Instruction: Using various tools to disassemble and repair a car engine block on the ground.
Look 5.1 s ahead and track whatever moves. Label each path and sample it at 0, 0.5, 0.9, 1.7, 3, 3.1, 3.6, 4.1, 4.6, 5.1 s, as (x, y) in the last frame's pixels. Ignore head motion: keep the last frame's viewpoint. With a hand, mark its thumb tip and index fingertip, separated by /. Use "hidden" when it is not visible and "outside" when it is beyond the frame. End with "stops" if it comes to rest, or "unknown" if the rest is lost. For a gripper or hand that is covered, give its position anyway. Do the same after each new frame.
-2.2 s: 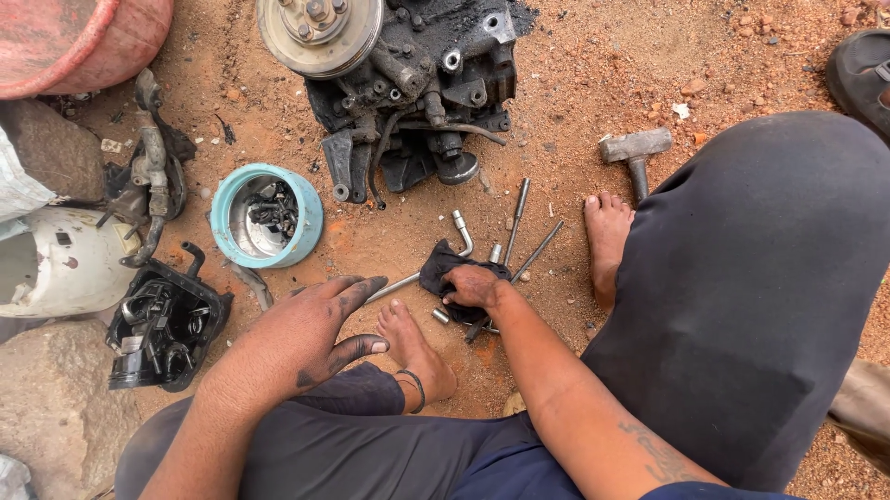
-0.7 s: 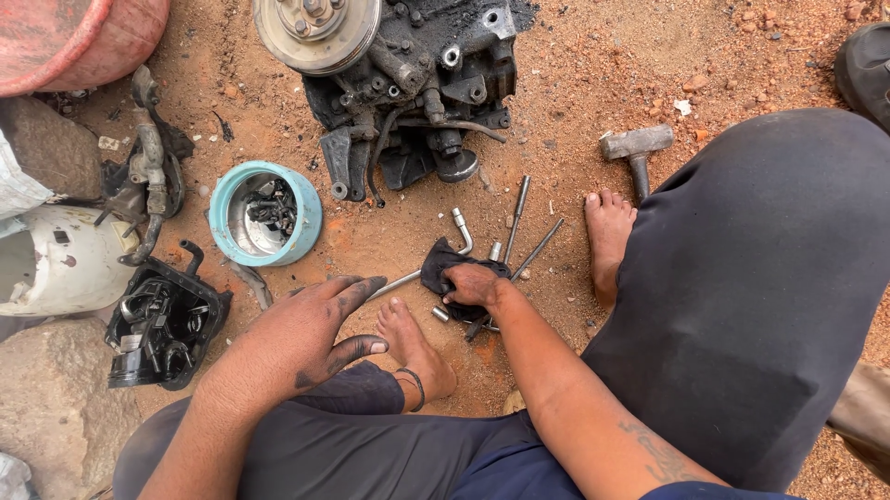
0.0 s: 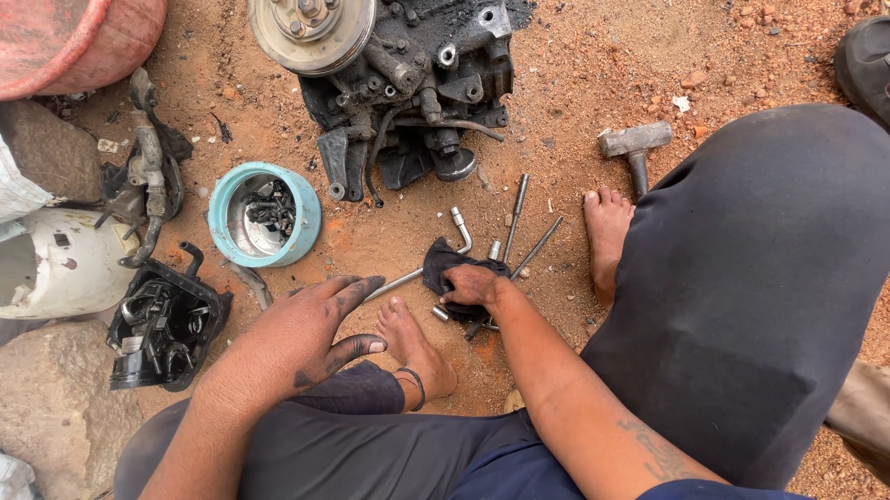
black cloth rag: (452, 276) (452, 276) (452, 276) (451, 276) (452, 275) (452, 275) (453, 275) (456, 281) (457, 296) (464, 323)
left hand: (381, 347)/(376, 276) (380, 348)/(373, 276) (378, 349)/(375, 275) (379, 347)/(375, 276) (380, 348)/(377, 274) (380, 349)/(378, 274) (381, 346)/(379, 274) (384, 345)/(379, 273) (405, 352)/(408, 287) (407, 349)/(405, 292)
right hand: (443, 305)/(449, 286) (443, 304)/(447, 283) (443, 305)/(446, 283) (443, 307)/(446, 285) (445, 310)/(445, 284) (442, 310)/(445, 282) (441, 308)/(447, 290) (443, 317)/(445, 295) (438, 294)/(435, 265) (458, 321)/(444, 313)

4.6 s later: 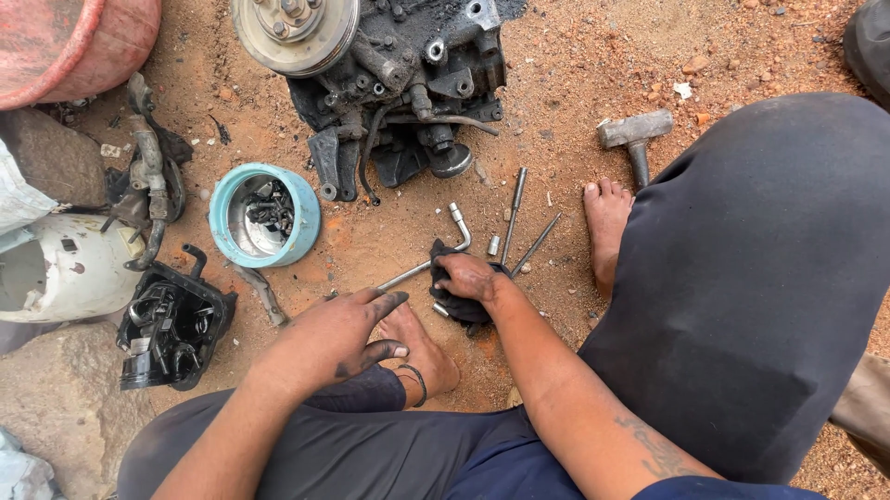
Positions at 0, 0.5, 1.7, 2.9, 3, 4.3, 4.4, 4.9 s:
black cloth rag: (458, 294) (465, 321) stops
L-shaped socket wrench: (423, 265) (423, 265) (402, 287) (396, 199) (399, 197) (428, 172) stops
left hand: (399, 351)/(402, 287) (402, 349)/(400, 292) (454, 259)/(447, 245) (341, 196)/(350, 174) (339, 195)/(348, 171) (342, 201)/(356, 177) stops
right hand: (439, 293)/(435, 265) (459, 319)/(446, 312) (467, 271)/(469, 265) (441, 206)/(457, 190) (440, 204)/(457, 189) (443, 191)/(453, 169) (442, 193)/(452, 170) (441, 195)/(464, 177)

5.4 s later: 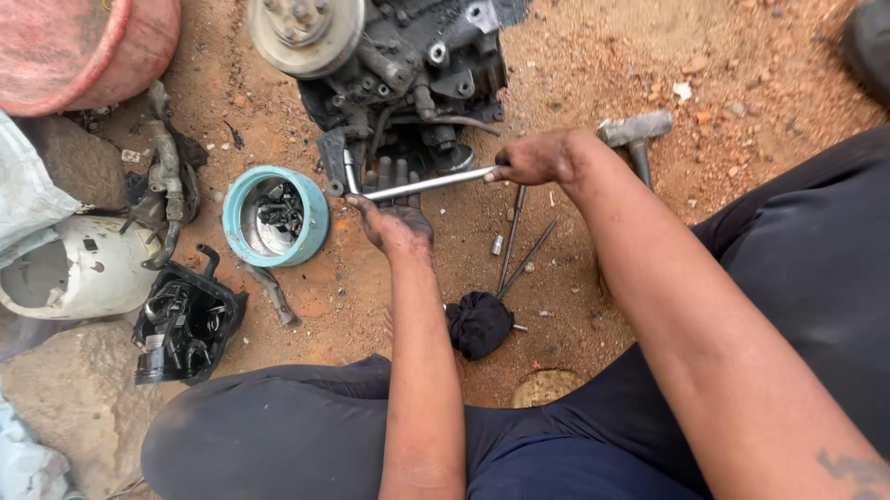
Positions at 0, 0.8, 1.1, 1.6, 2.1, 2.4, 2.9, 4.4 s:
left hand: (344, 203)/(369, 174) (398, 176)/(436, 165) (396, 173)/(434, 162) (361, 182)/(385, 161) (342, 201)/(364, 170) (339, 201)/(363, 172) (334, 204)/(360, 174) (330, 209)/(359, 181)
right hand: (488, 185)/(510, 179) (528, 170)/(528, 162) (512, 145)/(496, 153) (508, 141)/(501, 152) (511, 139)/(502, 150) (521, 139)/(502, 151) (533, 137)/(508, 144) (481, 158)/(485, 151)

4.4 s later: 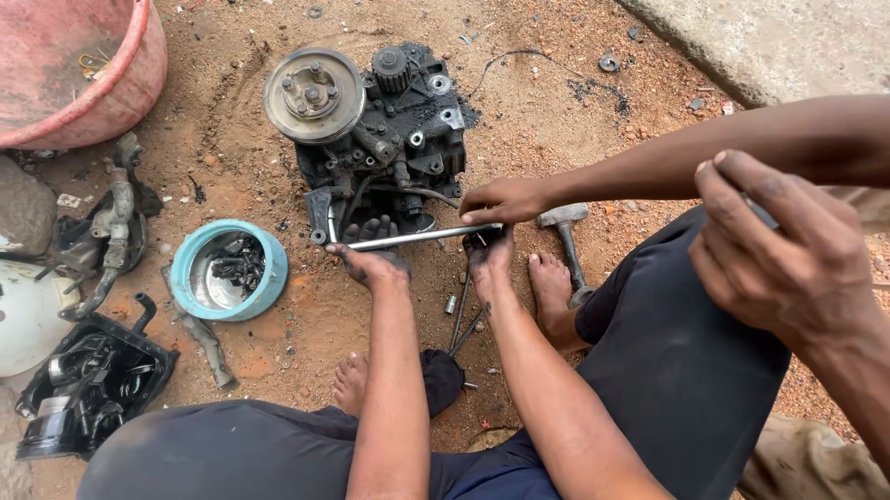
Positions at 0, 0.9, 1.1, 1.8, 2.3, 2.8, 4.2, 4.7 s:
L-shaped socket wrench: (403, 239) (393, 243) (396, 240) (425, 230) (424, 234) (426, 244) (438, 235) (430, 240)
left hand: (326, 250)/(356, 229) (340, 199)/(314, 201) (342, 208)/(320, 203) (361, 247)/(388, 221) (356, 226)/(372, 214) stops
right hand: (472, 218)/(471, 216) (445, 234)/(487, 242) (445, 216)/(477, 224) (541, 162)/(520, 149) (489, 226)/(504, 220) (498, 246)/(485, 237) (517, 197)/(510, 220) (508, 211)/(486, 204)

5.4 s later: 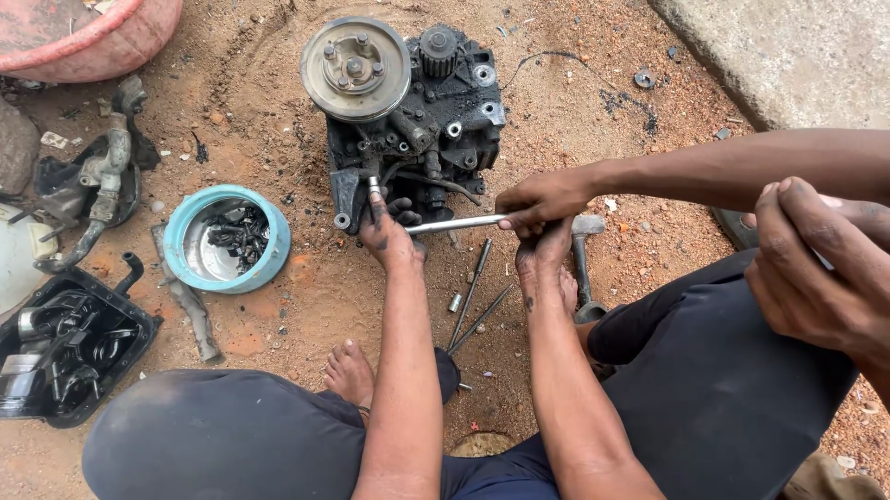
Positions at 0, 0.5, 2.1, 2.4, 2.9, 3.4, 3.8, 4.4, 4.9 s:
L-shaped socket wrench: (446, 225) (445, 220) (395, 220) (472, 214) (449, 222) (434, 224) (430, 229) (425, 238) (437, 230)
left hand: (374, 197)/(385, 189) (373, 194)/(384, 190) (364, 205)/(383, 198) (385, 212)/(398, 207) (352, 219)/(363, 227) (325, 225)/(341, 219) (325, 223)/(334, 217) (342, 214)/(340, 219) (336, 220)/(335, 219)
right hand: (503, 230)/(514, 225) (484, 219)/(526, 225) (344, 245)/(338, 156) (595, 152)/(557, 130) (557, 168)/(528, 155) (544, 184)/(522, 175) (548, 193)/(522, 184) (529, 215)/(508, 209) (551, 203)/(526, 203)

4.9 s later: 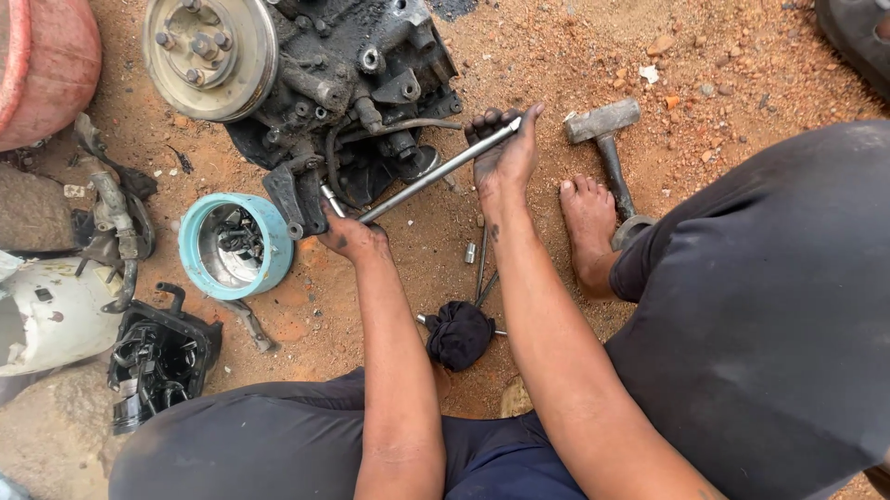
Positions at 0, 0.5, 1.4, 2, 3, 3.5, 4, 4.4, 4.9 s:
L-shaped socket wrench: (423, 182) (414, 174) (438, 166) (439, 163) (440, 173) (432, 179) (441, 172) (440, 161) (431, 163)
left hand: (324, 202)/(326, 199) (330, 214)/(342, 199) (370, 187)/(350, 181) (350, 173)/(342, 164) (348, 173)/(347, 169) (346, 170)/(344, 164) (352, 166)/(351, 162) (358, 159)/(361, 156) (360, 154)/(361, 153)
right hand: (544, 106)/(510, 118) (527, 56)/(496, 107) (563, 34)/(520, 63) (578, 81)/(543, 97) (577, 90)/(546, 111) (557, 86)/(548, 112) (556, 104)/(534, 100) (467, 140)/(460, 137) (471, 134)/(464, 135)

